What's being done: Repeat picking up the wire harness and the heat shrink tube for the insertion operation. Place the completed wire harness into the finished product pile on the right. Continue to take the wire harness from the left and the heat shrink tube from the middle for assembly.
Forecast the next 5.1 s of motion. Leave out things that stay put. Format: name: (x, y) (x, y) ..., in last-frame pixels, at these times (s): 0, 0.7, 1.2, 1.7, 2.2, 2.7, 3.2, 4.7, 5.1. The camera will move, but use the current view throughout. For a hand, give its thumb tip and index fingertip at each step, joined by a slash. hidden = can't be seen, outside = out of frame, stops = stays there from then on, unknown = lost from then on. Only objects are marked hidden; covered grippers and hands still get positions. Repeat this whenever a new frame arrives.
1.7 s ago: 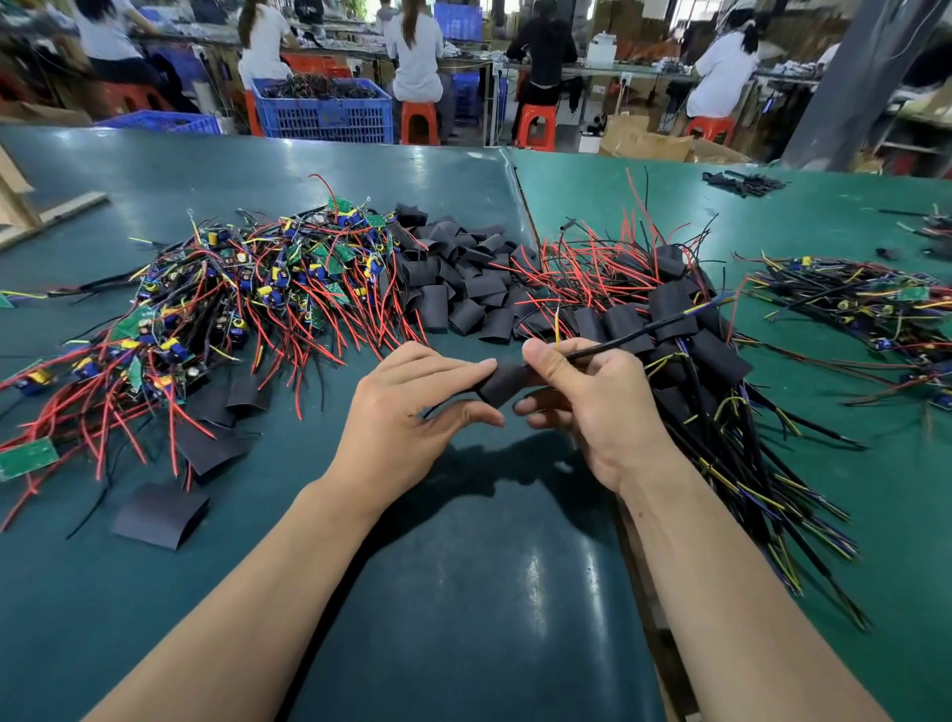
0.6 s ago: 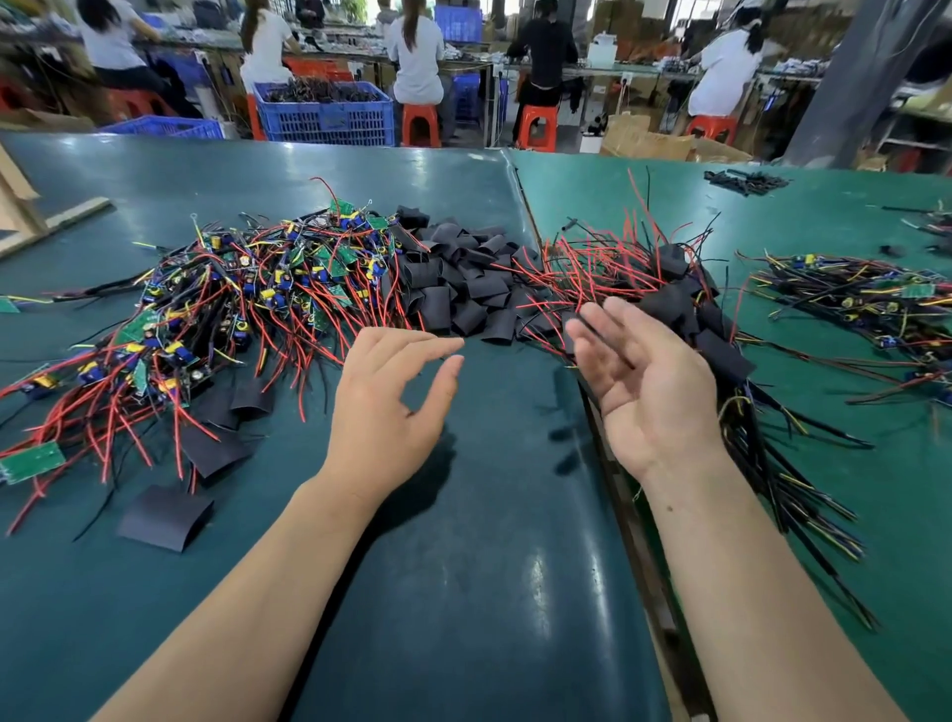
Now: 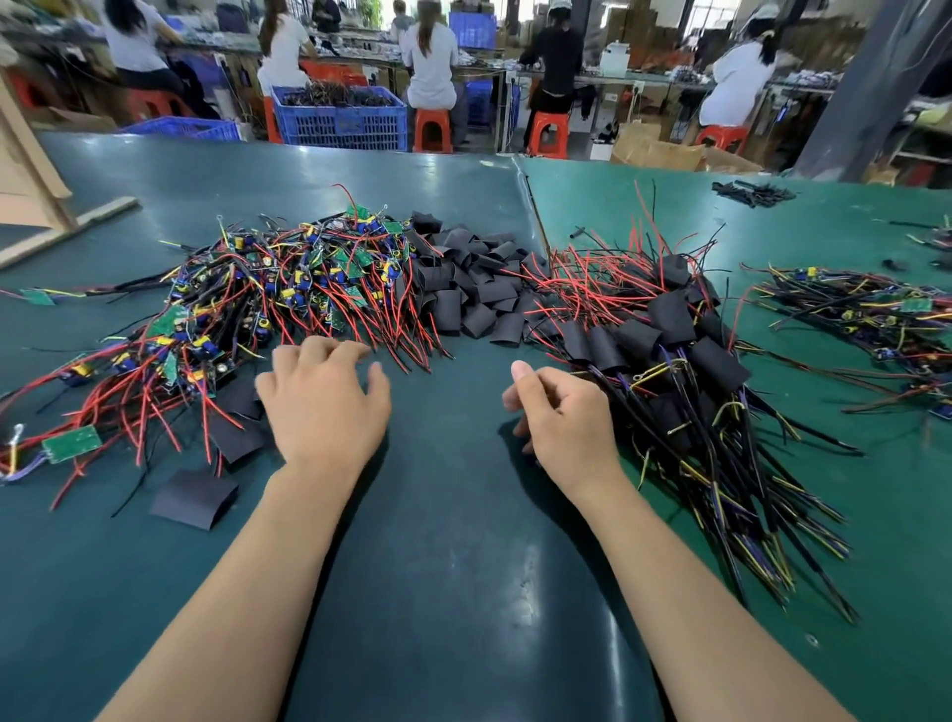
wire harness with small circuit board: hidden hidden hidden hidden (361, 323) (478, 388) (433, 406) (508, 448) (484, 366)
wire harness with small circuit board: hidden hidden hidden hidden hidden hidden (412, 350) (296, 385) (296, 385)
left hand: (370, 362)/(356, 349) (306, 360)/(309, 354) (305, 369)/(297, 365) (336, 359)/(317, 366) (408, 361)/(414, 367) (450, 354)/(432, 418) (400, 337)/(401, 348) (522, 462)/(512, 451) (476, 363)/(468, 363)
right hand: (517, 360)/(502, 394) (516, 371)/(505, 406) (517, 372)/(503, 406) (518, 371)/(502, 405) (507, 375)/(508, 416) (513, 373)/(500, 384) (460, 406)/(455, 410) (520, 396)/(504, 376) (468, 412)/(470, 354)

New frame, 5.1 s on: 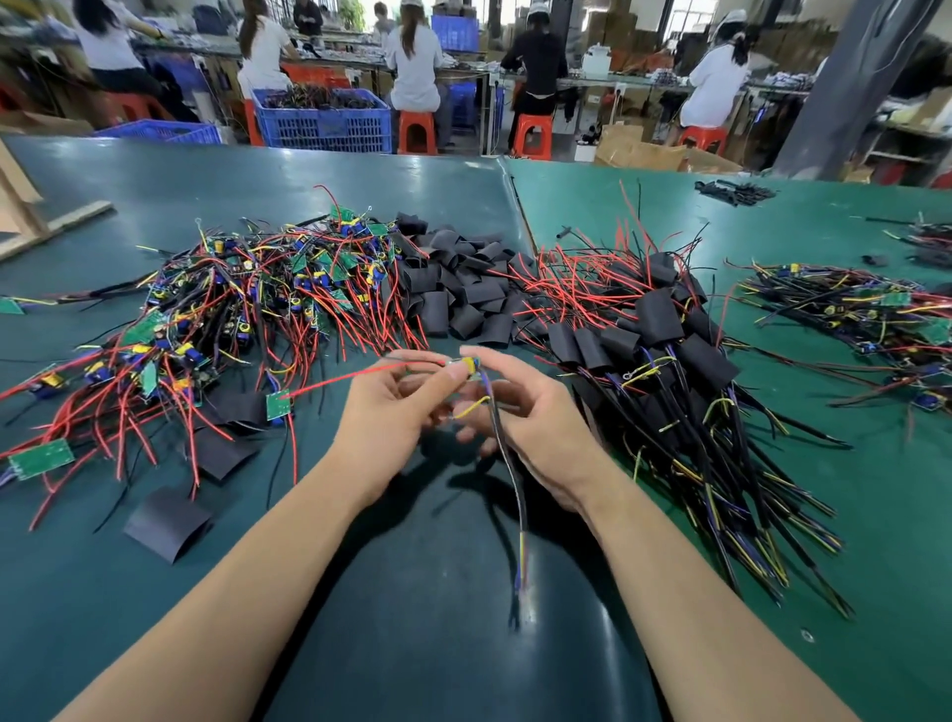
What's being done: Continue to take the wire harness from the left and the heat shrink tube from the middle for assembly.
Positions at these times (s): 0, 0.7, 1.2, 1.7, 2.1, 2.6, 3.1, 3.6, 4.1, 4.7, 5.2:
wire harness with small circuit board: (472, 368) (578, 346) (598, 342) (590, 345) (617, 334) (587, 339) (574, 349) (564, 348) (513, 358) (514, 356) (509, 348)
black heat shrink tube: (436, 311) (436, 311) (441, 307) (424, 370) (431, 375) (435, 378) (426, 370) (466, 398) (461, 365) (484, 367) (482, 358)
left hand: (463, 365)/(455, 365) (450, 351)/(440, 343) (448, 332)/(441, 318) (428, 387)/(419, 348) (431, 397)/(436, 353) (439, 400)/(443, 358) (433, 392)/(432, 349) (463, 420)/(479, 373) (459, 392)/(469, 342) (483, 387)/(485, 360) (480, 379)/(479, 355)
right hand: (457, 415)/(457, 356) (564, 338)/(565, 332) (586, 335)/(586, 330) (560, 333)/(571, 327) (580, 318)/(600, 315) (554, 328)/(564, 324) (542, 346)/(544, 345) (533, 346)/(531, 342) (505, 365)/(512, 346) (518, 344)/(527, 344) (519, 333)/(501, 336)

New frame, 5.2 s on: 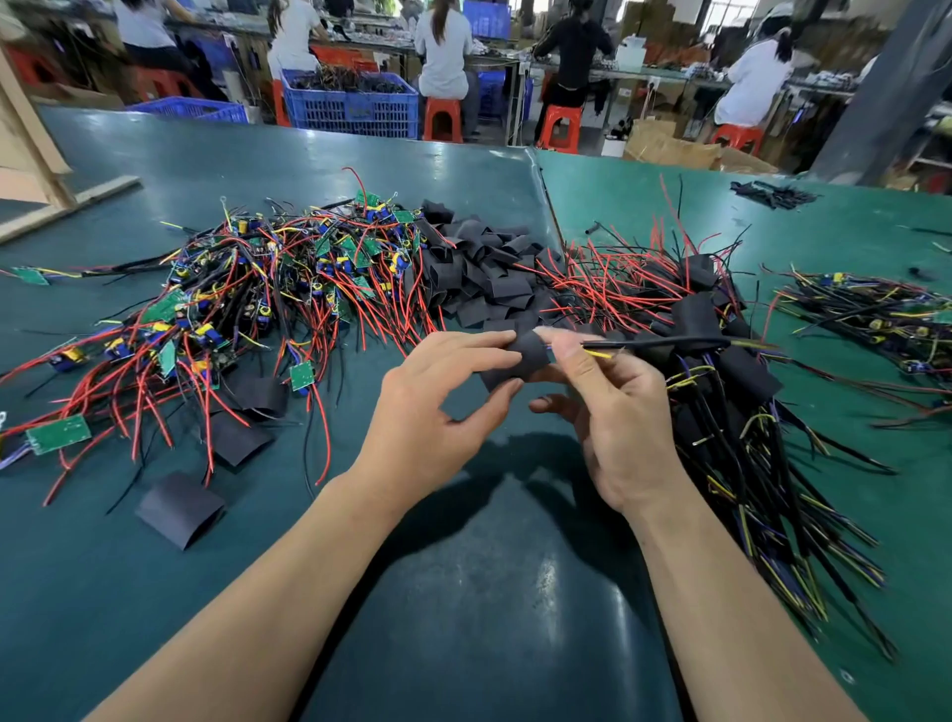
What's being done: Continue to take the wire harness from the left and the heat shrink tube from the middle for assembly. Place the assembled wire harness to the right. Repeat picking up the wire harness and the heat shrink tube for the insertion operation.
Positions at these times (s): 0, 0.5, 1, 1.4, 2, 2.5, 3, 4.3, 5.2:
wire harness with small circuit board: (547, 350) (550, 364) (702, 344) stops
black heat shrink tube: (515, 359) (520, 365) (691, 329) stops
wire harness with small circuit board: (300, 375) (300, 375) (300, 375) (300, 375) (394, 379) (488, 383) (642, 331) (605, 347) (644, 340)
black heat shrink tube: hidden hidden hidden hidden hidden hidden hidden (434, 400) (454, 373)
left hand: (508, 379)/(509, 354) (513, 382)/(520, 351) (468, 355)/(477, 339) (476, 375)/(472, 365) (320, 357)/(297, 347) (509, 381)/(502, 318) (465, 367)/(465, 352) (451, 403)/(439, 380) (452, 386)/(463, 354)
right hand: (554, 334)/(534, 335) (533, 360)/(530, 366) (674, 329)/(636, 328) (502, 374)/(486, 415) (507, 385)/(494, 418) (507, 364)/(483, 367) (663, 315)/(657, 310) (568, 347)/(590, 326) (600, 334)/(625, 318)

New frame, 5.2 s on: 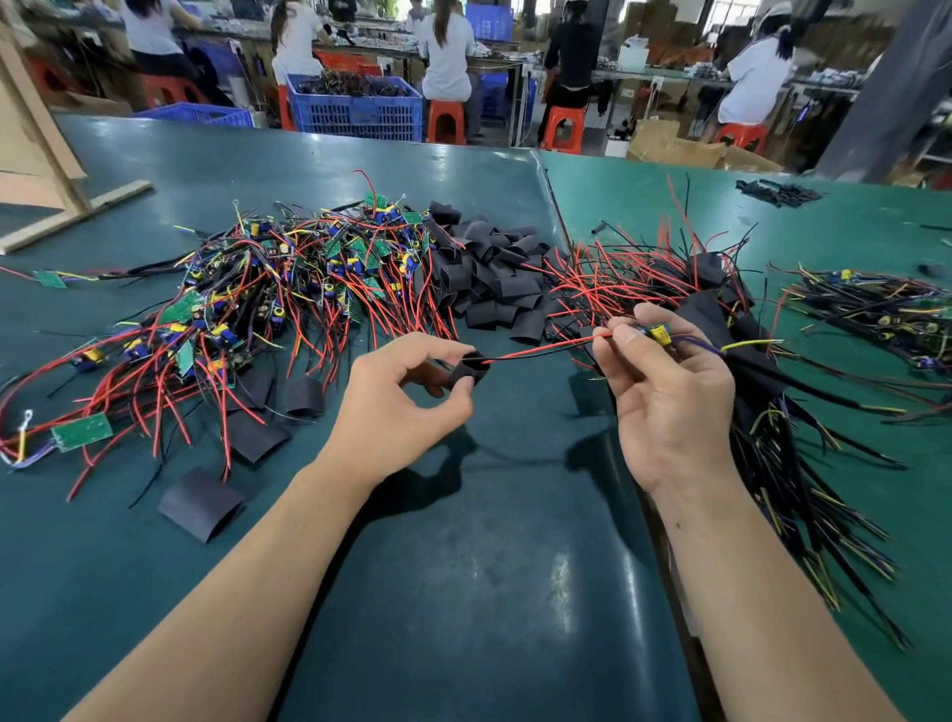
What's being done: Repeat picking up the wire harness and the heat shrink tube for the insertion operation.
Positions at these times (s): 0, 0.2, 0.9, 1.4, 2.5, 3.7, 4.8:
wire harness with small circuit board: (656, 336) (657, 342) (639, 340) (564, 361) (543, 355) (547, 375) (556, 367)
black heat shrink tube: (467, 371) (471, 372) (473, 387) (486, 382) (502, 357) (511, 384) (528, 380)
left hand: (465, 383)/(476, 352) (467, 384)/(481, 351) (476, 399)/(477, 362) (488, 395)/(487, 353) (494, 374)/(494, 345) (504, 396)/(505, 369) (503, 393)/(503, 367)
right hand: (612, 331)/(636, 314) (613, 334)/(636, 322) (591, 334)/(613, 327) (567, 335)/(541, 346) (552, 363)/(547, 350) (543, 380)/(541, 370) (548, 352)/(550, 374)

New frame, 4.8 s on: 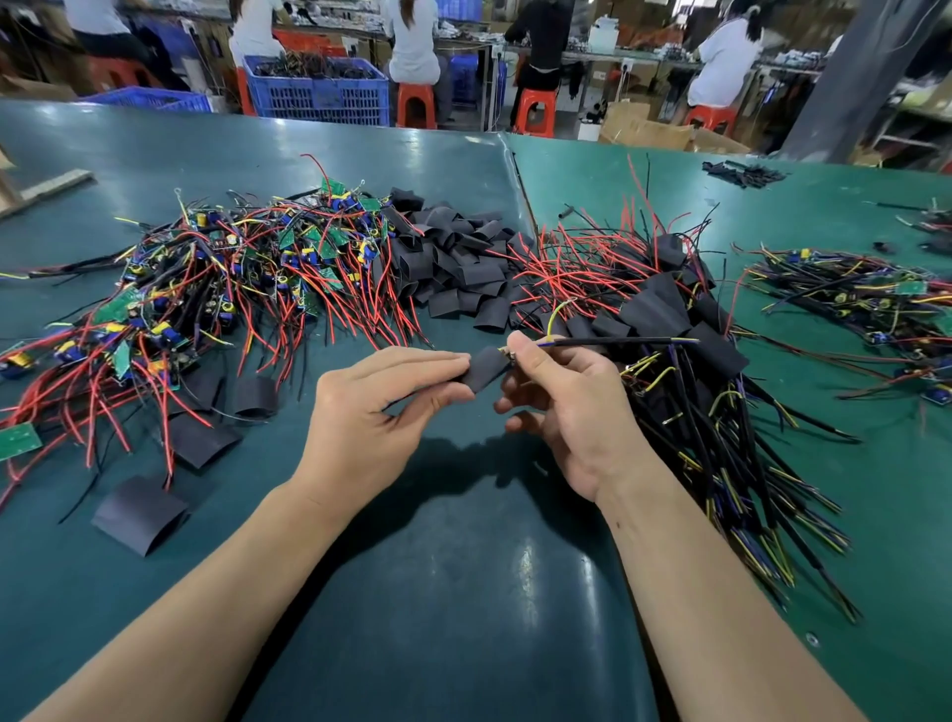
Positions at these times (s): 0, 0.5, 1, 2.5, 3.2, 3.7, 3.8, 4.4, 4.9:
wire harness with small circuit board: (504, 356) (501, 357) (503, 366) (508, 358) (506, 371) (497, 371) (499, 371) (498, 377) (493, 349)
black heat shrink tube: (483, 369) (477, 374) (482, 385) (482, 367) (484, 388) (480, 396) (482, 396) (481, 400) (465, 352)
left hand: (459, 384)/(458, 357) (459, 381)/(456, 349) (464, 389)/(472, 354) (480, 389)/(472, 336) (499, 422)/(479, 356) (500, 426)/(478, 356) (501, 427)/(480, 356) (494, 425)/(479, 356) (461, 377)/(453, 326)
right hand: (504, 340)/(506, 362) (539, 296)/(490, 357) (513, 330)/(504, 381) (538, 317)/(512, 343) (513, 339)/(500, 359) (504, 350)/(494, 367) (502, 349)/(496, 370) (488, 349)/(487, 378) (499, 343)/(499, 339)

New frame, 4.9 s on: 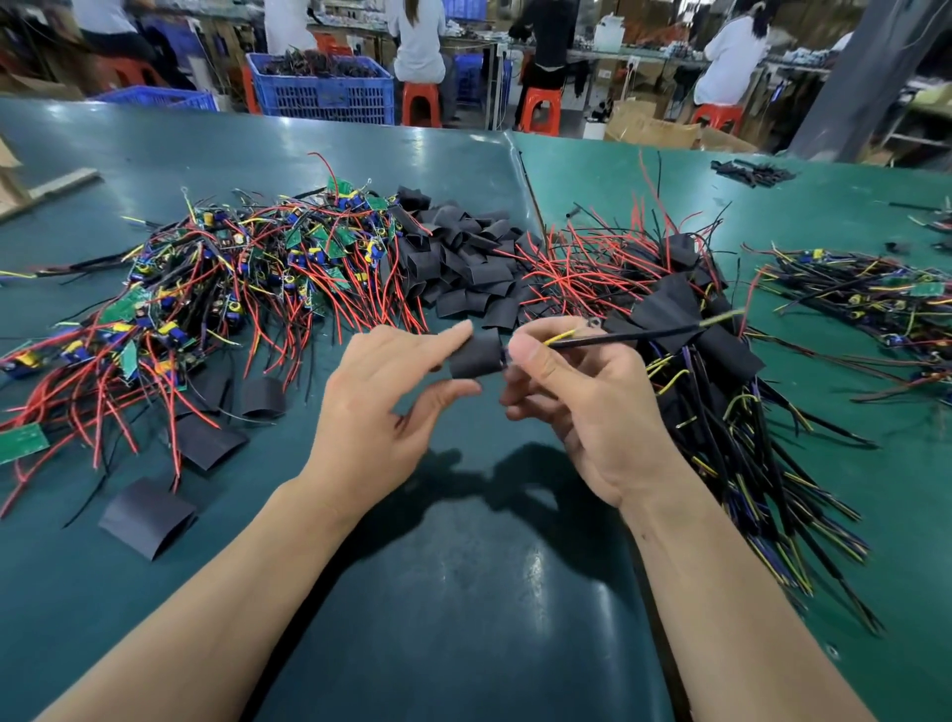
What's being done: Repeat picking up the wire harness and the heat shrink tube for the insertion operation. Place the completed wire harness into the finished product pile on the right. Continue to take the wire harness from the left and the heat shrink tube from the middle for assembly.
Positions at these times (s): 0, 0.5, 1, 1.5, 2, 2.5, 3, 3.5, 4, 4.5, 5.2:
wire harness with small circuit board: (504, 350) (688, 301) (678, 337) stops
black heat shrink tube: (476, 353) (671, 289) (661, 323) stops
wire harness with small circuit board: hidden hidden hidden hidden (337, 276) (337, 276) (337, 283) (329, 282) (444, 412) (452, 351) (497, 338)
left hand: (471, 378)/(464, 326) (443, 350)/(438, 311) (417, 352)/(418, 346) (325, 352)/(308, 362) (368, 342)/(359, 314) (368, 351)/(355, 351) (336, 382)/(321, 339) (337, 334)/(341, 307) (475, 416)/(494, 400) (429, 315)/(442, 365) (443, 324)/(453, 355)
right hand: (511, 344)/(511, 340) (659, 296)/(650, 302) (519, 347)/(507, 368) (474, 376)/(471, 409) (465, 380)/(469, 415) (462, 381)/(471, 417) (464, 382)/(471, 419) (462, 382)/(469, 415) (474, 400)/(447, 402) (495, 336)/(484, 335) (484, 353)/(490, 327)

